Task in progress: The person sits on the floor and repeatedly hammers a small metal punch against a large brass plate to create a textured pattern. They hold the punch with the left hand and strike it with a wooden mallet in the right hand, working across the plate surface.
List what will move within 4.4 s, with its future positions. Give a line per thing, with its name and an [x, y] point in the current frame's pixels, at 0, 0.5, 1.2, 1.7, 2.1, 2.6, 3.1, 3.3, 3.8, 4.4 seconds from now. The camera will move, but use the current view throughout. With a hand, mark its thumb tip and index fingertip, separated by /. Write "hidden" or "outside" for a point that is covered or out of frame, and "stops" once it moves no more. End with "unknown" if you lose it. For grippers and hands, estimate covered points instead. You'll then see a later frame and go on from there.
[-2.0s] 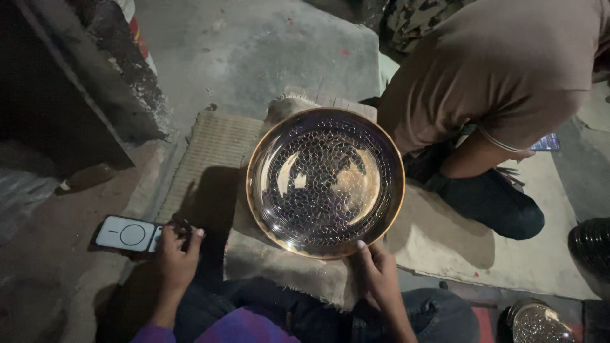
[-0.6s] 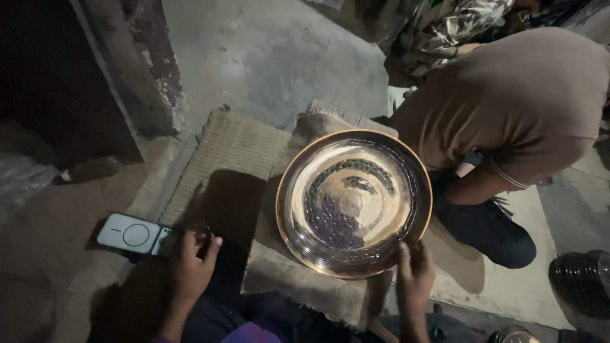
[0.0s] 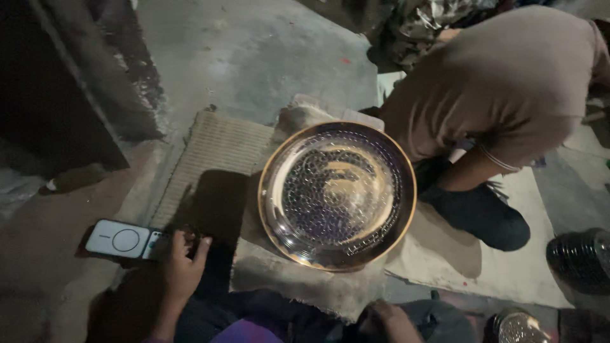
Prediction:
small metal punch: [191, 239] [182, 227] [167, 228] [285, 179] [386, 150] [394, 179] [392, 176] [394, 169] [366, 151] [387, 159]
wooden mallet: hidden hidden [444, 288] [440, 292] [441, 299] [429, 271] [424, 225] [435, 217] [437, 180] [524, 189]
left hand: [212, 230]/[198, 223] [190, 222]/[189, 216] [185, 223]/[185, 217] [288, 192]/[281, 157] [374, 167]/[394, 144] [377, 185]/[404, 174] [378, 178]/[405, 169] [379, 176]/[400, 158] [369, 163]/[372, 145] [380, 175]/[393, 153]
right hand: [371, 310]/[361, 291] [383, 322]/[378, 294] [415, 313]/[441, 294] [418, 310]/[436, 299] [406, 315]/[428, 300] [398, 298]/[431, 278] [413, 261]/[445, 238] [431, 261]/[462, 231] [463, 236]/[475, 189] [460, 234]/[500, 211]

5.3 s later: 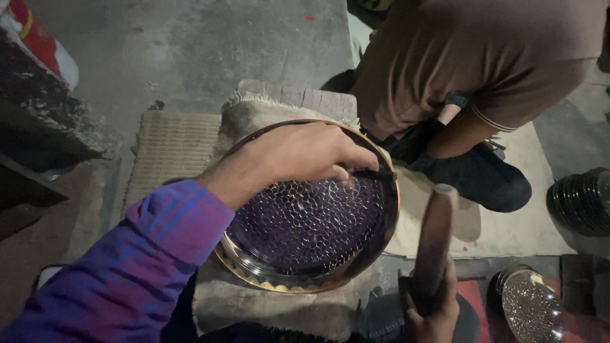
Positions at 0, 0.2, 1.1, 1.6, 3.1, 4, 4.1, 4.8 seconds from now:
small metal punch: [372, 175] [372, 178] [116, 290] [208, 287] [358, 251] [361, 267] [360, 268] [356, 271]
wooden mallet: [433, 250] [464, 249] [499, 283] [491, 278] [437, 286] [427, 319] [437, 308] [415, 314]
left hand: [349, 188]/[380, 166] [350, 190]/[381, 168] [151, 284]/[136, 273] [228, 283]/[225, 261] [345, 267]/[365, 244] [339, 277]/[366, 262] [338, 278]/[364, 264] [331, 282]/[357, 268]
right hand: [401, 282]/[445, 256] [405, 273]/[440, 260] [456, 306]/[468, 291] [454, 306]/[467, 297] [430, 317]/[448, 287] [407, 341]/[432, 308] outside/[448, 313] outside/[425, 314]

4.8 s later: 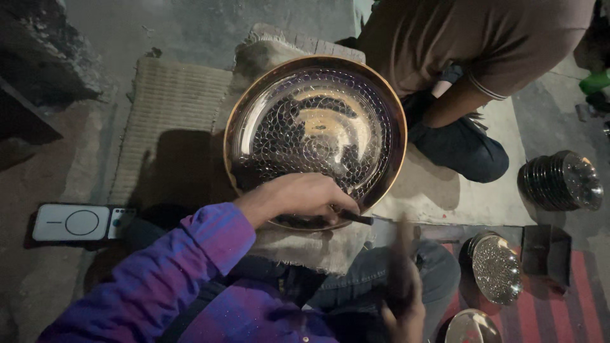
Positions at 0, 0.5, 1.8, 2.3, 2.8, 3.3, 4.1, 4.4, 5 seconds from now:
small metal punch: [356, 217] [353, 219] [346, 212] [331, 187] [328, 187] [351, 197] [362, 218] [356, 200] [350, 199]
wooden mallet: [401, 265] [385, 253] [404, 282] [411, 229] [409, 174] [455, 202] [406, 256] [430, 249] [440, 210]
left hand: [332, 226]/[357, 215] [331, 225]/[355, 215] [321, 219]/[344, 207] [340, 202]/[339, 168] [340, 203]/[339, 173] [347, 212]/[361, 184] [341, 227]/[365, 214] [346, 216]/[363, 198] [341, 210]/[357, 191]
right hand: [384, 299]/[411, 264] [379, 292]/[399, 262] [384, 303]/[408, 259] [407, 279]/[427, 236] [431, 212]/[437, 177] [431, 244]/[451, 215] [402, 290]/[422, 264] [408, 292]/[438, 260] [417, 257]/[451, 216]

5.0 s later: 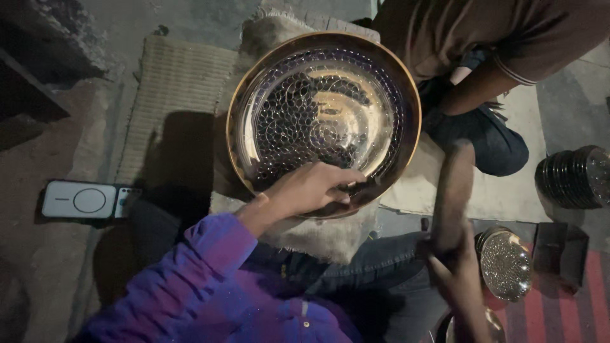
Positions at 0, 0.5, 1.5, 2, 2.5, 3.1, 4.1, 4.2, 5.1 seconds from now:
small metal punch: [357, 187] [345, 181] [354, 189] [357, 194] [341, 182] [360, 202] [358, 199] [358, 197] [356, 207]
wooden mallet: [452, 202] [421, 188] [434, 243] [405, 225] [442, 189] [426, 243] [403, 231] [450, 229] [422, 254]
left hand: [347, 198]/[365, 178] [344, 197]/[354, 172] [347, 204]/[367, 183] [345, 203]/[365, 184] [341, 197]/[351, 174] [341, 212]/[364, 198] [341, 209]/[362, 190] [336, 204]/[359, 190] [332, 214]/[354, 202]
right hand: [425, 249]/[463, 208] [437, 232]/[448, 192] [407, 281]/[436, 250] [406, 269]/[429, 237] [427, 245]/[451, 201] [414, 281]/[429, 241] [400, 275]/[420, 240] [409, 264]/[442, 238] [401, 290]/[427, 255]

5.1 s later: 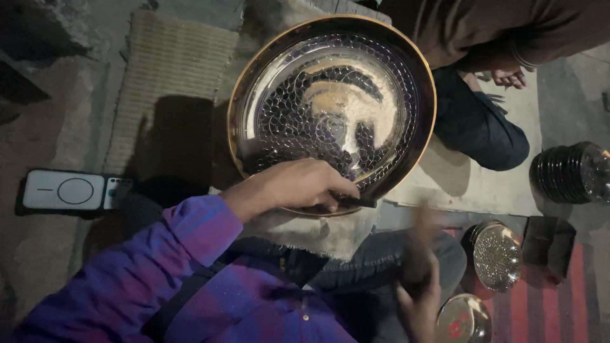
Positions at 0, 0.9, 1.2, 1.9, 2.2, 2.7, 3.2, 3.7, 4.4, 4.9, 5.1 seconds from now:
small metal punch: [358, 201] [355, 196] [342, 185] [348, 199] [348, 209] [349, 193] [341, 183] [337, 186] [341, 189] [338, 184] [327, 176]
wooden mallet: [419, 248] [392, 232] [443, 216] [403, 227] [383, 238] [406, 239] [408, 212] [418, 225] [413, 235] [439, 217] [438, 195]
left hand: [333, 208]/[356, 196] [334, 203]/[357, 187] [334, 195]/[355, 175] [331, 208]/[355, 190] [325, 214]/[351, 204] [328, 204]/[353, 186] [326, 194]/[347, 179] [323, 199]/[344, 181] [324, 201]/[347, 184] [324, 196]/[343, 179] [325, 189]/[337, 167]
right hand: [397, 283]/[424, 249] [391, 281]/[407, 244] [400, 254]/[436, 223] [393, 263]/[414, 235] [387, 273]/[399, 245] [381, 278]/[410, 249] [399, 262]/[419, 223] [410, 258]/[418, 222] [382, 275]/[411, 249] [393, 254]/[425, 225] [405, 246]/[439, 204]

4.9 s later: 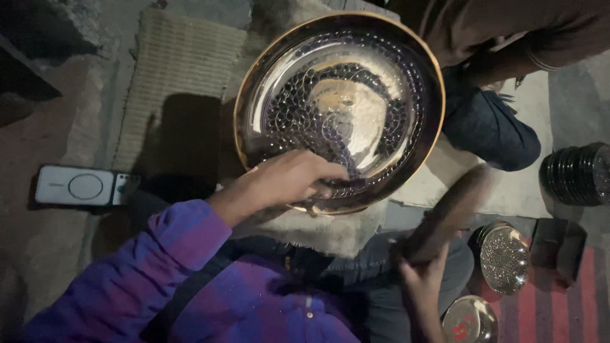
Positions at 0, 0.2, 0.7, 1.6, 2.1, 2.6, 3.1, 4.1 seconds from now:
small metal punch: [344, 183] [333, 174] [342, 182] [295, 160] [270, 181] [299, 167] [298, 170] [321, 163]
wooden mallet: [446, 217] [445, 195] [408, 222] [428, 188] [388, 149] [386, 156] [366, 153] [420, 143]
left hand: [330, 195]/[349, 177] [331, 188]/[343, 166] [323, 198]/[347, 179] [306, 173]/[302, 152] [289, 189]/[273, 166] [316, 176]/[300, 152] [314, 177]/[304, 158] [326, 177]/[334, 148]
right hand: [398, 254]/[432, 225] [411, 246]/[446, 204] [404, 275]/[417, 233] [420, 243]/[436, 192] [378, 206]/[399, 166] [422, 197]/[430, 164] [431, 183]/[411, 140] [407, 202]/[426, 160]

